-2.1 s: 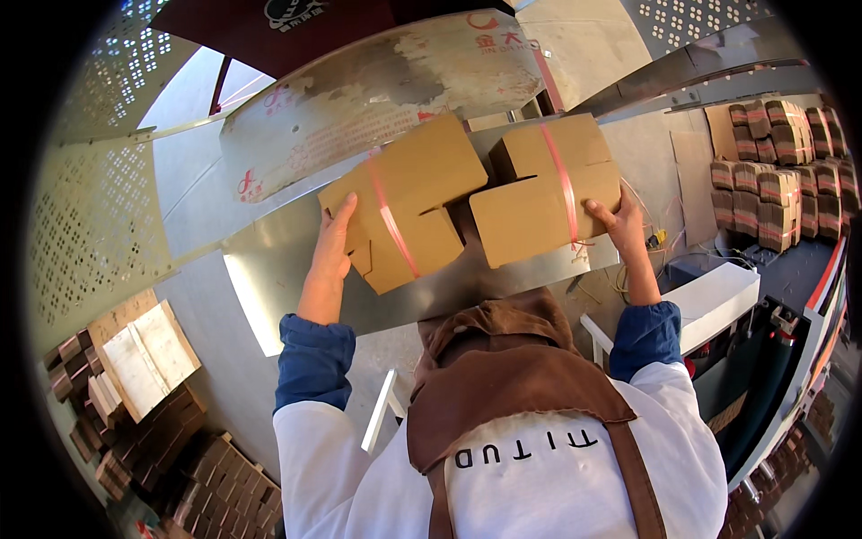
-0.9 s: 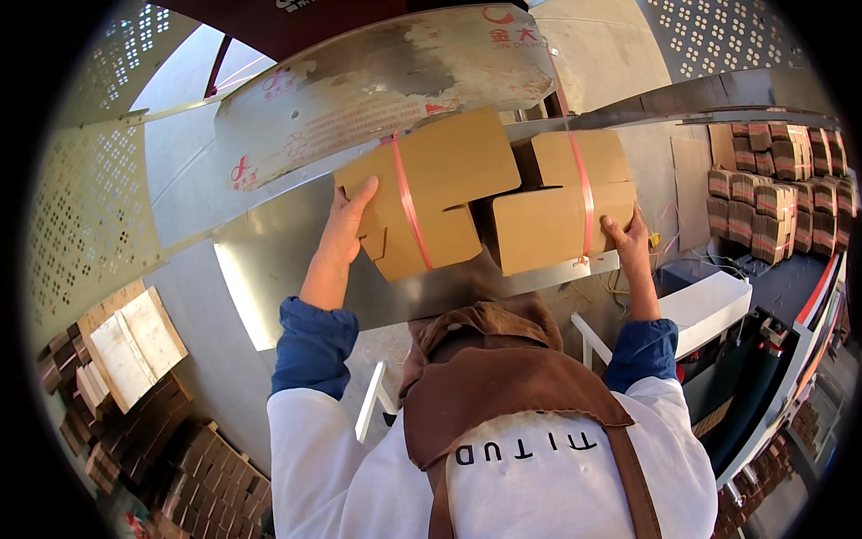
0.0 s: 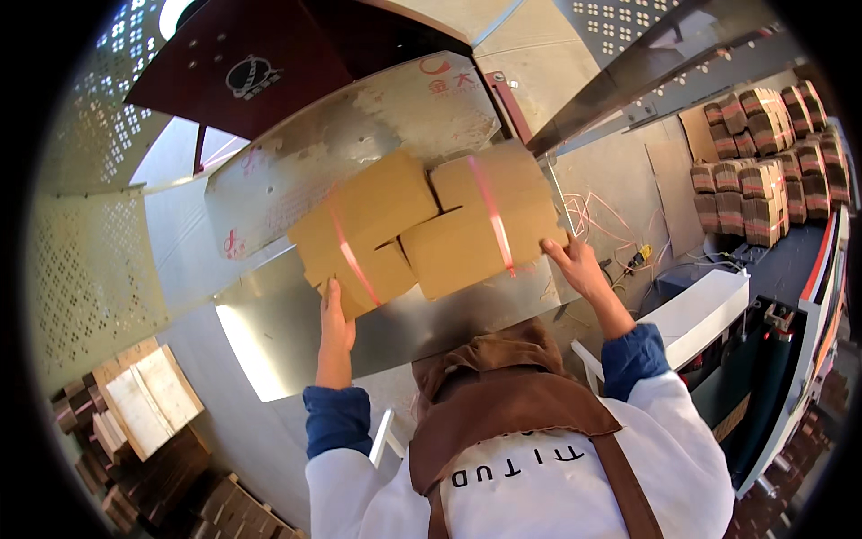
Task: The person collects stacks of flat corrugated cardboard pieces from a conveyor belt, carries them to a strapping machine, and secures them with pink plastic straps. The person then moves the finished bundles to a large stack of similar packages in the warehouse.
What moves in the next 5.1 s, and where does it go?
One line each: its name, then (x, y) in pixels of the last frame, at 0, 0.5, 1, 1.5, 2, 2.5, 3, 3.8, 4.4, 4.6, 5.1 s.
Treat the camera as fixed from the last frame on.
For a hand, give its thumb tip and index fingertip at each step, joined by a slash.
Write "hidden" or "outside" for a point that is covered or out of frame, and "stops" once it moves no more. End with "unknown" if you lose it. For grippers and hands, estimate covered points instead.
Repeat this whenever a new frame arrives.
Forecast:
pink-strapped bundle of flat cardboard: (361, 229) (351, 182) (359, 172) (357, 179) (359, 172) (362, 174) (369, 170) (370, 171) (363, 168) stops
pink-strapped bundle of flat cardboard: (488, 220) (469, 158) (476, 154) (488, 161) (485, 151) (488, 149) (492, 147) (487, 149) (480, 148) (485, 140) (498, 158)
left hand: (329, 281)/(338, 271) (324, 231)/(329, 224) (326, 214)/(332, 212) (314, 207)/(334, 206) (309, 199)/(332, 197) (313, 204)/(333, 202) (322, 202)/(338, 202) (321, 205)/(334, 204) (317, 205)/(329, 204) (312, 198)/(329, 203) (347, 118)/(364, 131)
right hand: (546, 241)/(553, 233) (534, 168)/(537, 170) (554, 185)/(569, 167) (395, 141)/(398, 108) (416, 175)/(404, 142) (426, 184)/(410, 157) (430, 182)/(414, 156) (424, 187)/(412, 157) (415, 187)/(404, 160) (429, 181)/(419, 164) (500, 237)/(517, 221)

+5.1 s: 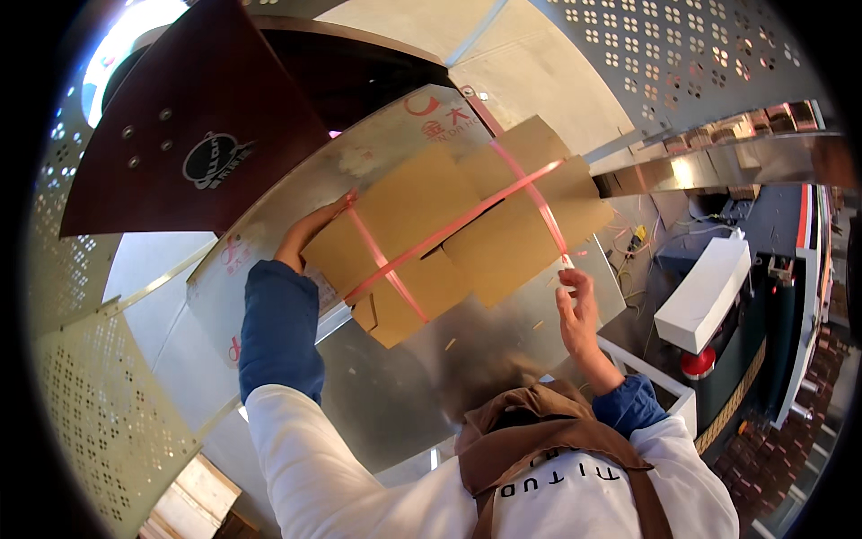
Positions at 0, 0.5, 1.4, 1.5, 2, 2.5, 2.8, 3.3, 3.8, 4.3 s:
pink-strapped bundle of flat cardboard: (391, 245) (489, 367) (511, 369) (499, 377) (344, 473) (320, 480) (325, 536) (336, 521) stops
pink-strapped bundle of flat cardboard: (528, 205) (529, 253) (515, 247) (499, 249) (281, 389) (256, 415) (255, 474) (265, 459) stops
left hand: (346, 191)/(363, 198) (418, 347)/(430, 348) (459, 334)/(456, 313) (443, 352)/(439, 325) (288, 467)/(297, 446) (273, 486)/(267, 473) (313, 490)/(277, 490) (570, 403)/(572, 374) (566, 346)/(566, 328) (634, 457)/(647, 446)
right hand: (551, 291)/(559, 268) (567, 306)/(560, 291) (566, 271)/(541, 259) (547, 275)/(524, 263) (314, 411)/(312, 387) (314, 428)/(322, 413) (494, 400)/(495, 397) (579, 425)/(573, 426) (583, 441)/(574, 440) outside

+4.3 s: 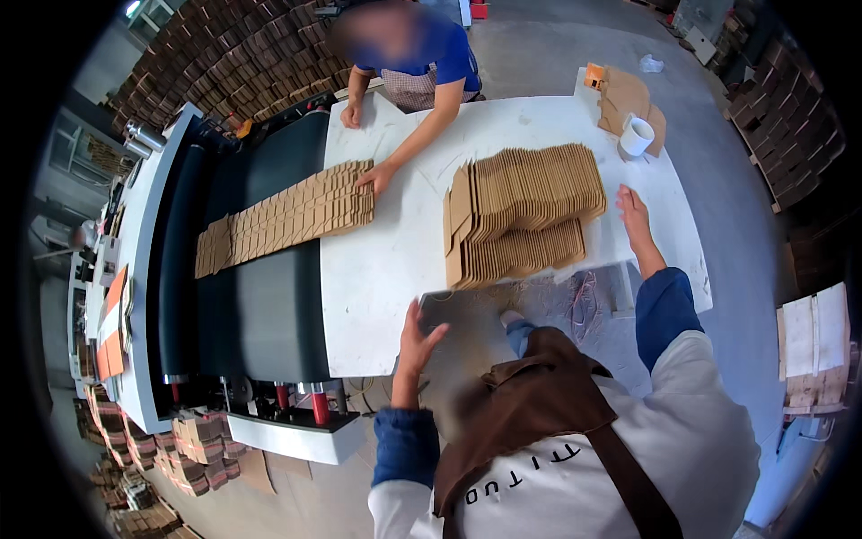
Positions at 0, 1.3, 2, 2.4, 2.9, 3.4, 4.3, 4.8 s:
thick stack of flat cardboard pieces: (523, 213) (447, 490) outside outside outside outside outside outside
left hand: (444, 331)/(413, 305) (479, 526)/(442, 531) outside outside outside outside outside outside
right hand: (617, 192)/(610, 191) (405, 446)/(408, 438) outside/(462, 537) outside outside outside outside outside

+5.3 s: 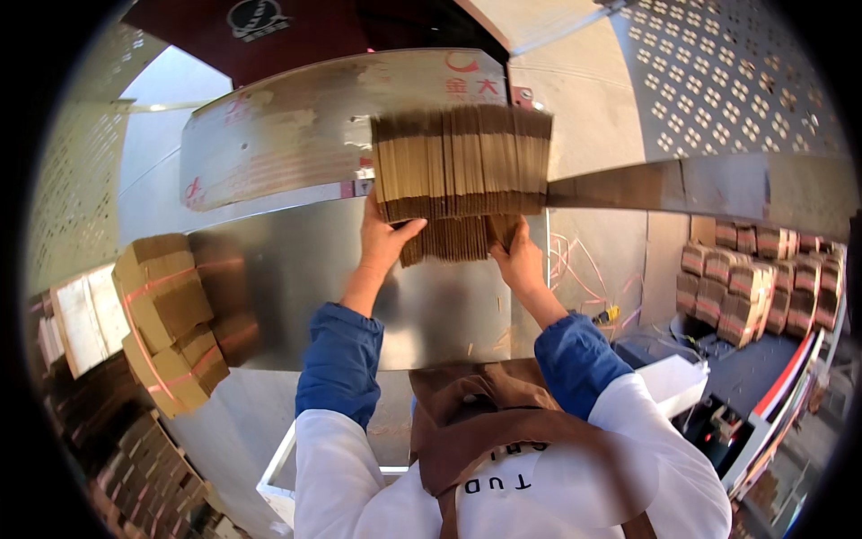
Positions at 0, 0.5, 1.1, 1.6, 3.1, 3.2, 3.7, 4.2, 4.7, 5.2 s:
thick stack of flat cardboard pieces: (461, 175) (461, 173) (462, 171) (465, 169) (332, 318) (282, 340) (241, 381) (241, 381) (241, 381) hidden
left hand: (420, 222)/(385, 181) (429, 220)/(391, 180) (432, 215)/(397, 172) (432, 215)/(399, 173) (361, 332)/(318, 317) (321, 344)/(283, 337) (412, 438)/(407, 440) (443, 480)/(446, 479) (446, 532)/(453, 535) outside
right hand: (496, 245)/(525, 216) (498, 249)/(524, 218) (500, 243)/(528, 214) (500, 244)/(528, 213) (427, 306)/(435, 262) (376, 308)/(379, 261) (419, 293)/(427, 290) (345, 384)/(348, 376) outside/(367, 538) outside

